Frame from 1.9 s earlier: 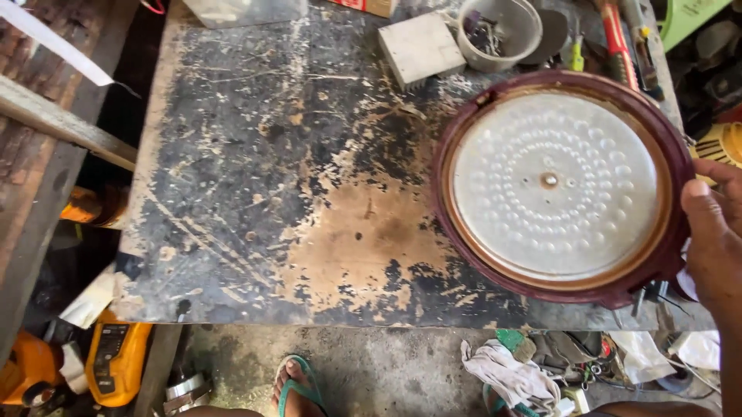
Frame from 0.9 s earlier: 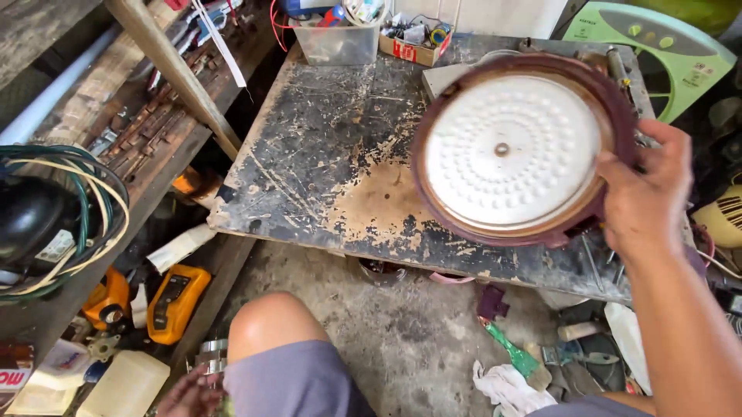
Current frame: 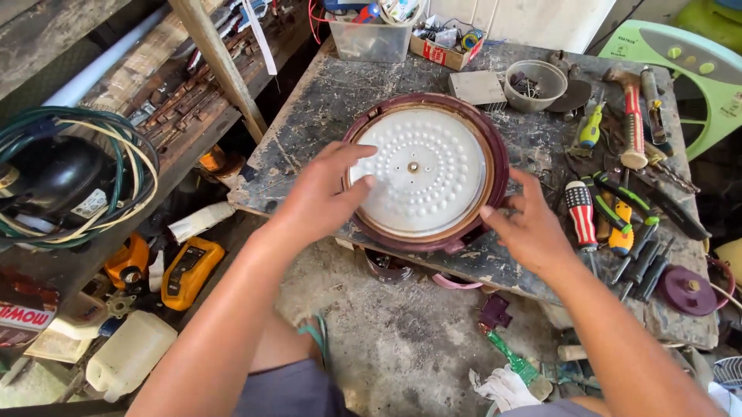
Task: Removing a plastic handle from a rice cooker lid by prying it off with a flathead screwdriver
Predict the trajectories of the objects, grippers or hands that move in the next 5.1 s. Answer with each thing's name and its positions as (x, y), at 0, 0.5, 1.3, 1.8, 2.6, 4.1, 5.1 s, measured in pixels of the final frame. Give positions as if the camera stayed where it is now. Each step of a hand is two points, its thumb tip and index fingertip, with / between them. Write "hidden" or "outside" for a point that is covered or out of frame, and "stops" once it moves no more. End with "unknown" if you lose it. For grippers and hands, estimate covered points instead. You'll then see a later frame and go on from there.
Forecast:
maroon rice cooker lid with handle: (422, 171) (421, 171) (425, 162) (425, 164) (438, 131) (434, 173) (411, 190)
left hand: (366, 181)/(372, 151) (373, 170)/(365, 136) (360, 151)/(347, 110) (355, 150)/(349, 112) (344, 134)/(344, 114) (346, 154)/(358, 127) (397, 180)/(404, 163)
right hand: (484, 209)/(513, 175) (497, 209)/(505, 179) (485, 230)/(513, 172) (481, 226)/(510, 173) (500, 205)/(534, 159) (502, 192)/(521, 176) (497, 228)/(479, 192)

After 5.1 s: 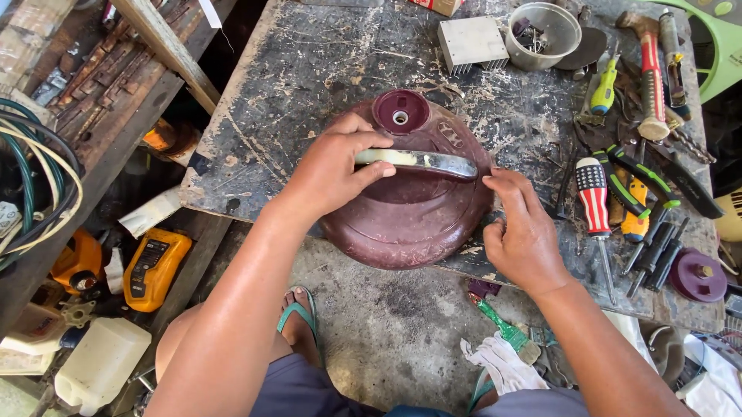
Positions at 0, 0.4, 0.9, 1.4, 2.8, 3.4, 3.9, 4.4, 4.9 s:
maroon rice cooker lid with handle: (402, 181) (403, 179) (396, 160) (396, 139) stops
black-handled flathead screwdriver: (653, 253) (653, 253) (653, 253) (653, 253) hidden (440, 162) (418, 148) (423, 162) (421, 166)
left hand: (386, 171)/(393, 149) (360, 177)/(365, 147) (352, 148)/(344, 127) (378, 144)/(356, 129) (386, 156)/(396, 120) (383, 159)/(390, 126) (388, 157)/(392, 118) (394, 159)/(388, 123) (394, 157)/(387, 123)
right hand: (502, 220)/(484, 180) (508, 216)/(489, 184) (715, 200)/(717, 188) (681, 236)/(690, 236) (660, 200)/(666, 192) (459, 174)/(457, 164) (443, 152)/(431, 150) (427, 177)/(432, 155) (429, 183)/(430, 157)

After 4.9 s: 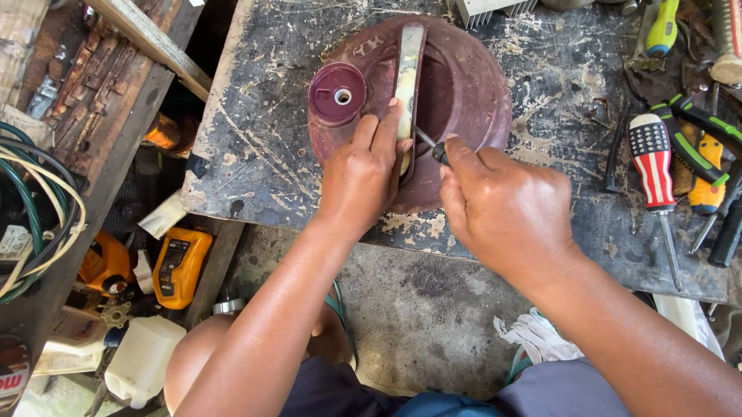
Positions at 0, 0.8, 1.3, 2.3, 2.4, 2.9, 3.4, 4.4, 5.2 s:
maroon rice cooker lid with handle: (410, 114) (407, 113) (408, 115) (414, 121) (413, 121) (412, 122) (414, 121) (415, 134) (412, 131)
black-handled flathead screwdriver: (439, 151) (435, 135) (427, 136) (467, 128) (464, 123) (463, 101) (464, 120) (541, 161) (512, 126)
left hand: (407, 140)/(395, 100) (406, 142)/(396, 100) (421, 132)/(402, 87) (428, 140)/(403, 112) (427, 140)/(402, 113) (423, 136)/(401, 111) (421, 134)/(400, 115) (425, 127)/(441, 96) (432, 115)/(437, 91)
right hand: (451, 170)/(450, 139) (447, 152)/(447, 130) (434, 157)/(444, 122) (474, 137)/(472, 110) (472, 131)/(468, 106) (465, 111)/(463, 100) (468, 132)/(465, 106) (539, 171)/(535, 138) (491, 147)/(490, 123)

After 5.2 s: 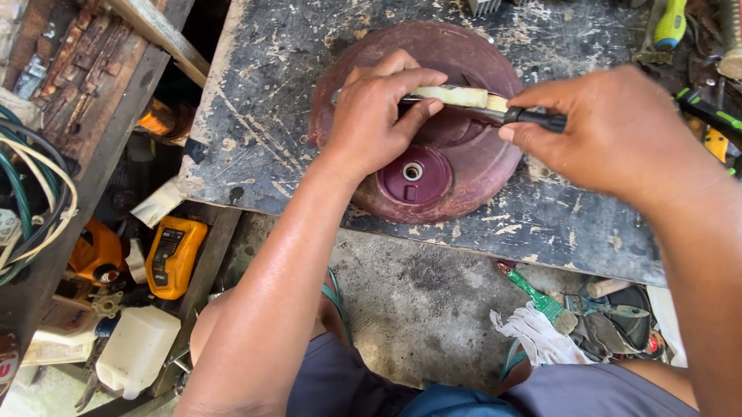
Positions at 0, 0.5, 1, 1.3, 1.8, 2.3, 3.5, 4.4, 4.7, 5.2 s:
black-handled flathead screwdriver: (522, 116) (519, 119) (515, 121) (491, 104) (448, 91) (528, 118) (508, 128) (499, 114) (495, 122) (468, 105)
left hand: (439, 104)/(444, 79) (426, 100)/(437, 78) (427, 98)/(436, 77) (418, 98)/(435, 77) (391, 102)/(418, 74) (403, 99)/(421, 80) (426, 100)/(430, 76) (440, 79)/(431, 73) (440, 84)/(435, 67) (442, 95)/(439, 71)
right hand: (499, 138)/(498, 114) (508, 129)/(515, 105) (506, 129)/(512, 105) (482, 113)/(487, 105) (443, 103)/(471, 109) (518, 130)/(528, 110) (499, 135)/(505, 110) (494, 119)/(496, 100) (490, 129)/(497, 122) (473, 121)/(487, 113)

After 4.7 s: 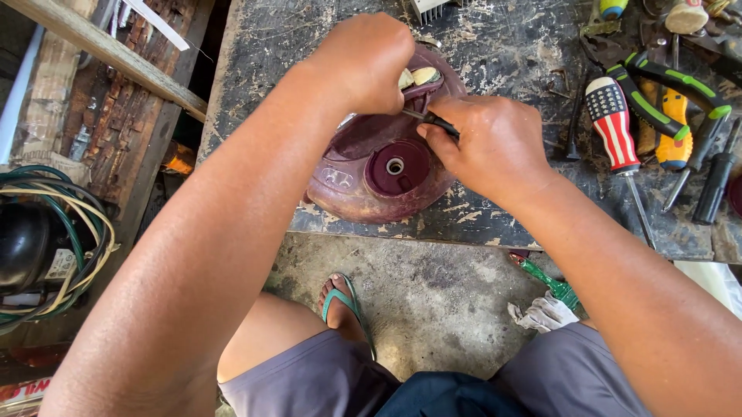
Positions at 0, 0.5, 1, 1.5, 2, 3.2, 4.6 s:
black-handled flathead screwdriver: (431, 119) (405, 108) (398, 109) (391, 113) (392, 119) (420, 126) (461, 119)
left hand: (384, 93)/(376, 79) (387, 102)/(380, 82) (372, 117)/(370, 85) (367, 121)/(363, 95) (363, 123)/(365, 91) (318, 128)/(325, 100) (394, 106)/(407, 70)
right hand: (426, 126)/(435, 119) (411, 121)/(424, 112) (407, 122)/(429, 116) (400, 124)/(418, 114) (394, 132)/(407, 120) (415, 132)/(423, 114) (454, 133)/(465, 113)

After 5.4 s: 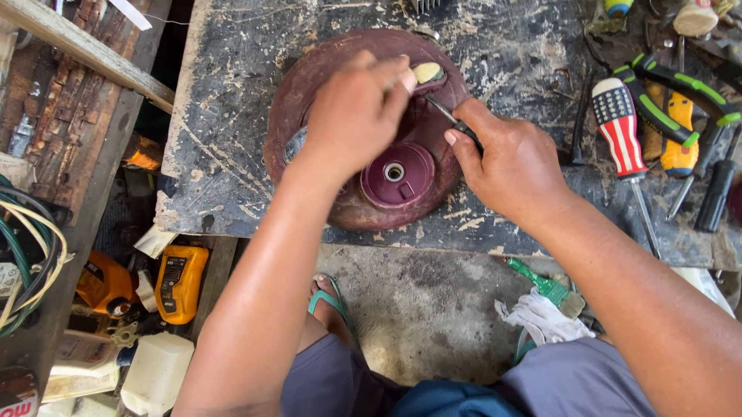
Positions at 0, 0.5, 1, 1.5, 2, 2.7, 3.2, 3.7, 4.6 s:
black-handled flathead screwdriver: (457, 123) (453, 125) (448, 110) (447, 106) (438, 104) (402, 116) (403, 113) (452, 115) (464, 98)
left hand: (402, 87)/(399, 68) (405, 77)/(397, 89) (426, 103)/(388, 98) (413, 94)/(386, 91) (413, 91)/(385, 87) (384, 74)/(390, 90) (370, 78)/(402, 86) (404, 100)/(387, 87) (421, 88)/(398, 76)
right hand: (451, 137)/(458, 113) (450, 136)/(455, 119) (450, 125)/(454, 110) (451, 125)/(453, 108) (445, 126)/(448, 109) (414, 132)/(418, 122) (407, 122)/(409, 121) (446, 122)/(446, 112) (463, 106)/(461, 92)

